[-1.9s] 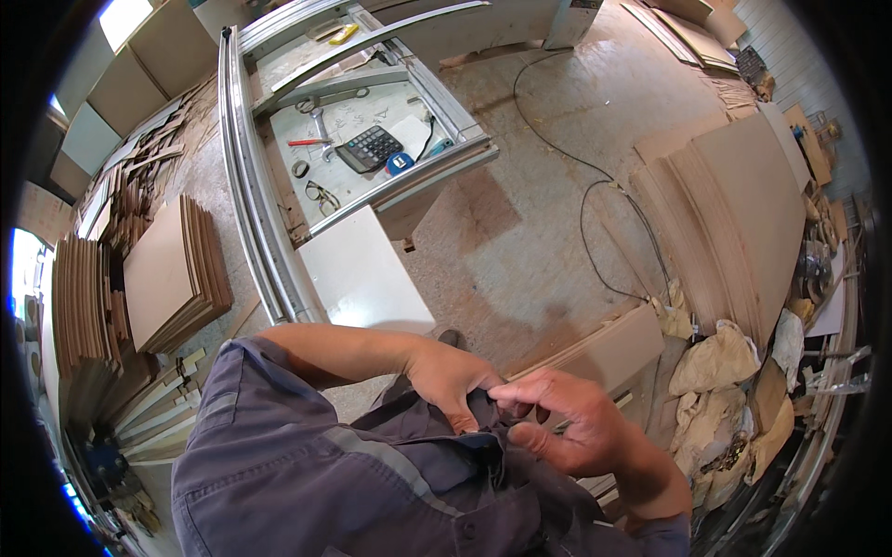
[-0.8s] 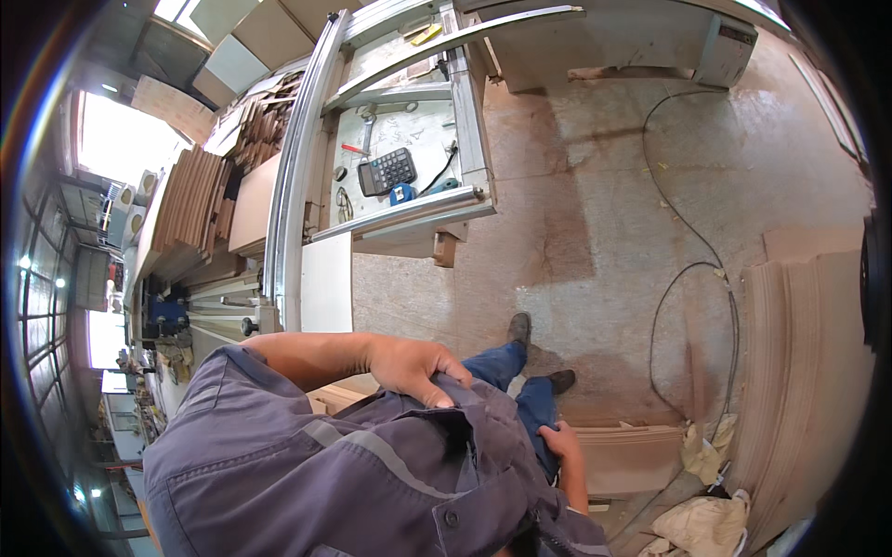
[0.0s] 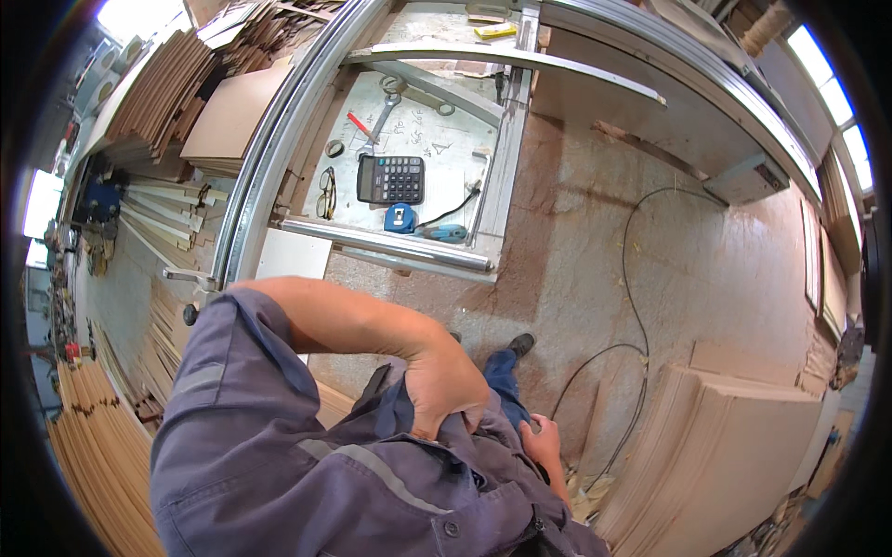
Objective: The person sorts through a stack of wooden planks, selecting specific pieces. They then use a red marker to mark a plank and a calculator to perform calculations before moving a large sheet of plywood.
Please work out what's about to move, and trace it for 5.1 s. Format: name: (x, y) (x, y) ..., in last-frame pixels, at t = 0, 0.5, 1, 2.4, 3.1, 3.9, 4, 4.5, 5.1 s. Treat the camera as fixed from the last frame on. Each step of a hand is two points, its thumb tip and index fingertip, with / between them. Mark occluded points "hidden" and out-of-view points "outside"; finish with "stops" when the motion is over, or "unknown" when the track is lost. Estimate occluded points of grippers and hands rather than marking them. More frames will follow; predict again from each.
left hand: (416, 445)/(440, 443) (471, 383)/(494, 351) (420, 386)/(410, 396) (545, 484)/(537, 498) (599, 408)/(598, 417) (558, 371)/(559, 383) (574, 365)/(576, 377) unknown
right hand: (522, 422)/(533, 414) (627, 383)/(585, 361) (606, 311)/(612, 312) (599, 241)/(600, 260) (604, 203)/(604, 203) (586, 163)/(580, 164) (573, 142)/(565, 145) (400, 126)/(381, 131) (366, 137)/(358, 141)

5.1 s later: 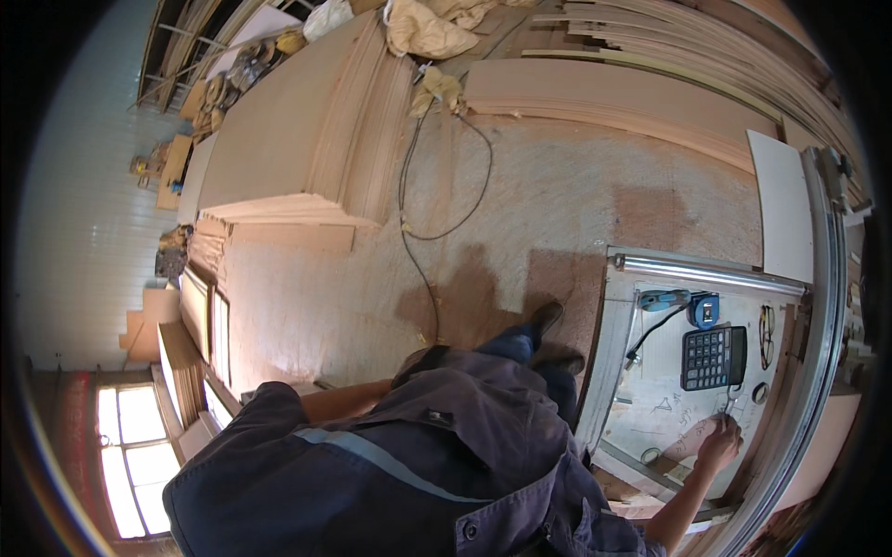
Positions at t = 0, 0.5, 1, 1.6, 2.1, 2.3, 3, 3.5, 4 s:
red carpenter pencil: (746, 425) (756, 427) (481, 319) (407, 242) (356, 263) (321, 285) (315, 282) (316, 296) (310, 282)
right hand: (723, 422)/(729, 418) (754, 425)/(759, 416) (493, 299)/(491, 292) (407, 239)/(412, 239) (362, 250)/(360, 258) (332, 268)/(332, 273) (319, 272)/(319, 274) (320, 286)/(319, 287) (317, 273)/(314, 272)

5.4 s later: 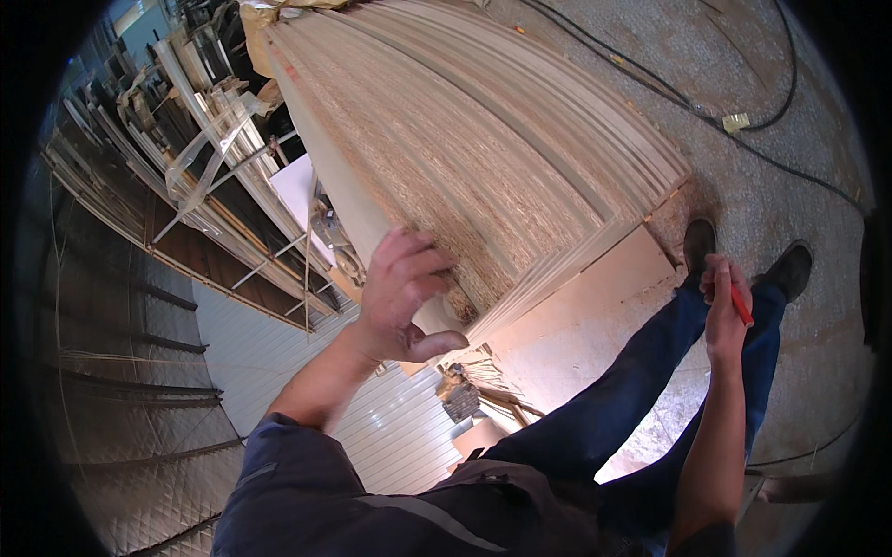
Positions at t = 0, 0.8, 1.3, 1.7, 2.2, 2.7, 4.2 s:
red carpenter pencil: (739, 302) (742, 298) (743, 297) (743, 294) (742, 295) (741, 294) (588, 221)
left hand: (468, 344)/(443, 285) (479, 340)/(472, 261) (482, 345)/(470, 265) (491, 347)/(493, 249) (490, 332)/(511, 235) (504, 321)/(514, 225) (471, 263)/(482, 204)
right hand: (724, 261)/(707, 262) (726, 252)/(708, 255) (727, 250)/(707, 252) (726, 247)/(706, 249) (723, 244)/(706, 246) (722, 242)/(705, 245) (549, 214)/(548, 215)

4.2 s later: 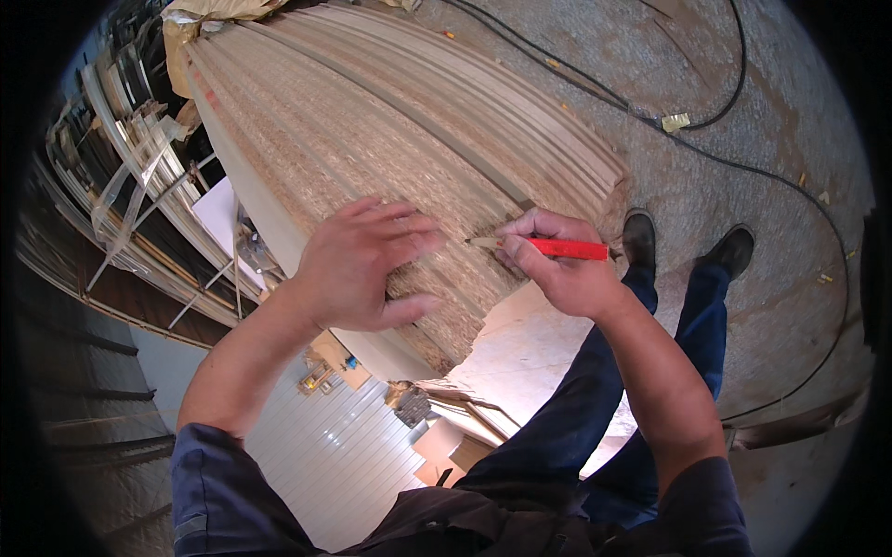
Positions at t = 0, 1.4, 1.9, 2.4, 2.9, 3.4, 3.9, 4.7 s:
red carpenter pencil: (546, 248) (561, 339) (540, 338) (523, 342) (520, 340) (517, 339) (512, 357) (501, 389)
left hand: (431, 304)/(434, 240) (407, 282)/(424, 232) (407, 263)/(420, 218) (410, 259)/(421, 219) (403, 262)/(408, 224) (411, 277)/(404, 234) (413, 282)/(412, 233) (418, 287)/(419, 236)
right hand: (507, 245)/(503, 244) (537, 316)/(536, 304) (521, 315)/(523, 301) (502, 319)/(506, 312) (521, 321)/(514, 289) (521, 334)/(503, 280) (521, 352)/(490, 298) (511, 386)/(466, 337)

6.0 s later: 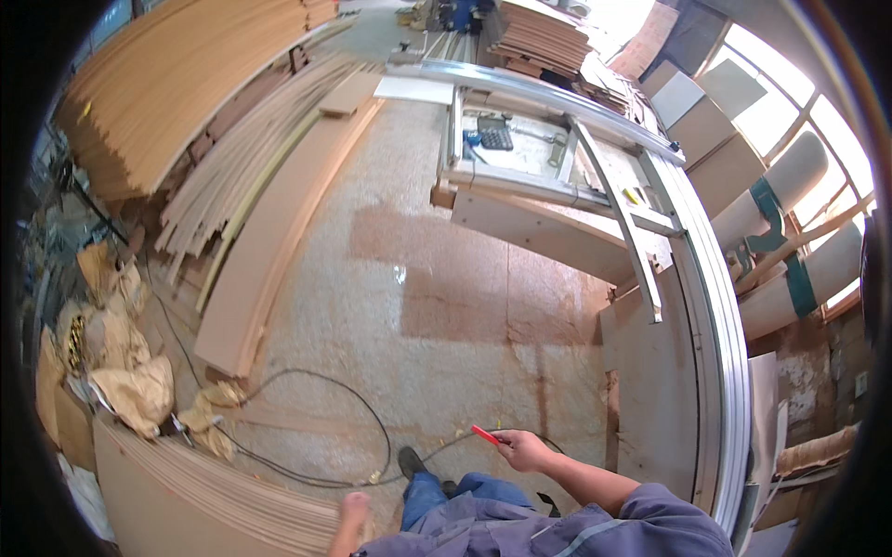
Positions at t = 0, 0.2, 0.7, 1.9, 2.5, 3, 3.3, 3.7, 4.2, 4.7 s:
red carpenter pencil: (489, 436) (507, 390) (531, 199) (508, 167) stops
metal sliding saw table: (537, 156) (537, 156) (537, 156) (531, 163) (539, 154) (526, 165) (524, 169) (534, 144) (531, 136) (531, 137)
left hand: (358, 507)/(354, 507) (397, 456)/(394, 450) (362, 398)/(360, 398) (347, 343)/(343, 351) (403, 318)/(400, 322) (405, 396)/(404, 401) (405, 351)/(397, 362) (440, 164)/(415, 158) (445, 159)/(425, 159) (446, 160)/(423, 159)
right hand: (496, 449)/(488, 438) (519, 405)/(510, 392) (536, 211)/(529, 208) (616, 254)/(632, 240) (613, 275)/(625, 250) (619, 270)/(631, 251) (625, 260)/(635, 241) (527, 177)/(526, 167) (492, 175)/(493, 166) (490, 166)/(489, 157)

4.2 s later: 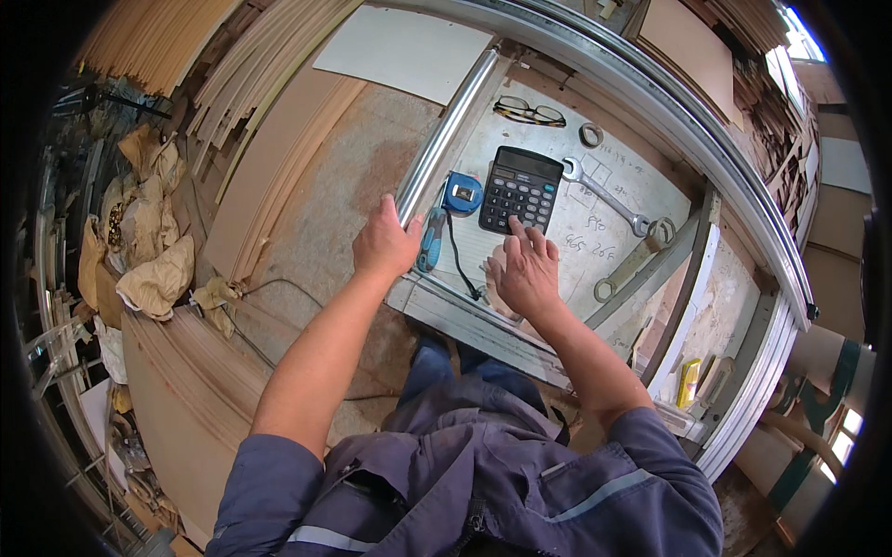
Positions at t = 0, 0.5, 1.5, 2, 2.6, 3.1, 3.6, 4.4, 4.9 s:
right hand: (494, 263)/(507, 244) (496, 248)/(505, 231) (513, 230)/(535, 209) (502, 271)/(514, 260) (479, 266)/(494, 247) (478, 257)/(496, 237) (518, 255)/(536, 243) (503, 252)/(523, 238) (494, 269)/(509, 257)

